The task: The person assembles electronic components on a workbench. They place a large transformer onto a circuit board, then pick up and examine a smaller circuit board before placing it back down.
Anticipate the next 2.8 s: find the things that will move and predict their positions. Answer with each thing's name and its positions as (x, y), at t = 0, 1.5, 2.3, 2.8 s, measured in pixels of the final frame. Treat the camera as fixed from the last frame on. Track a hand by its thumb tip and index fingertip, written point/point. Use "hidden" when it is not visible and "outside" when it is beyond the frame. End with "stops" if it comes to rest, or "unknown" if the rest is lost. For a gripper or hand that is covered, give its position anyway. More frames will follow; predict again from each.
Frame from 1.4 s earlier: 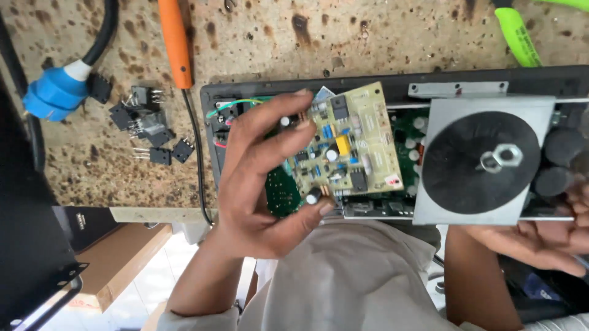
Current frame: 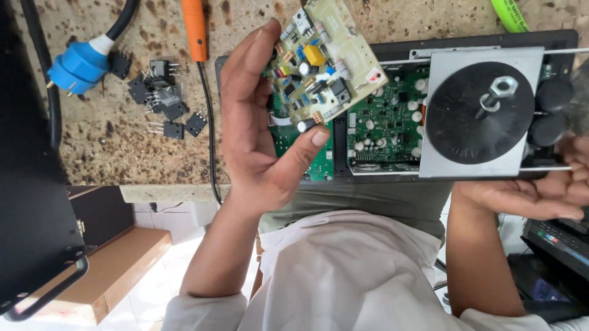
small beige circuit board: (322, 63) (334, 131) (302, 116) (258, 111)
left hand: (320, 130)/(264, 39) (328, 161)/(293, 110) (292, 163)/(258, 89) (243, 182)/(227, 86)
right hand: (576, 217)/outside outside (575, 256)/(586, 192) (581, 243)/(583, 182)

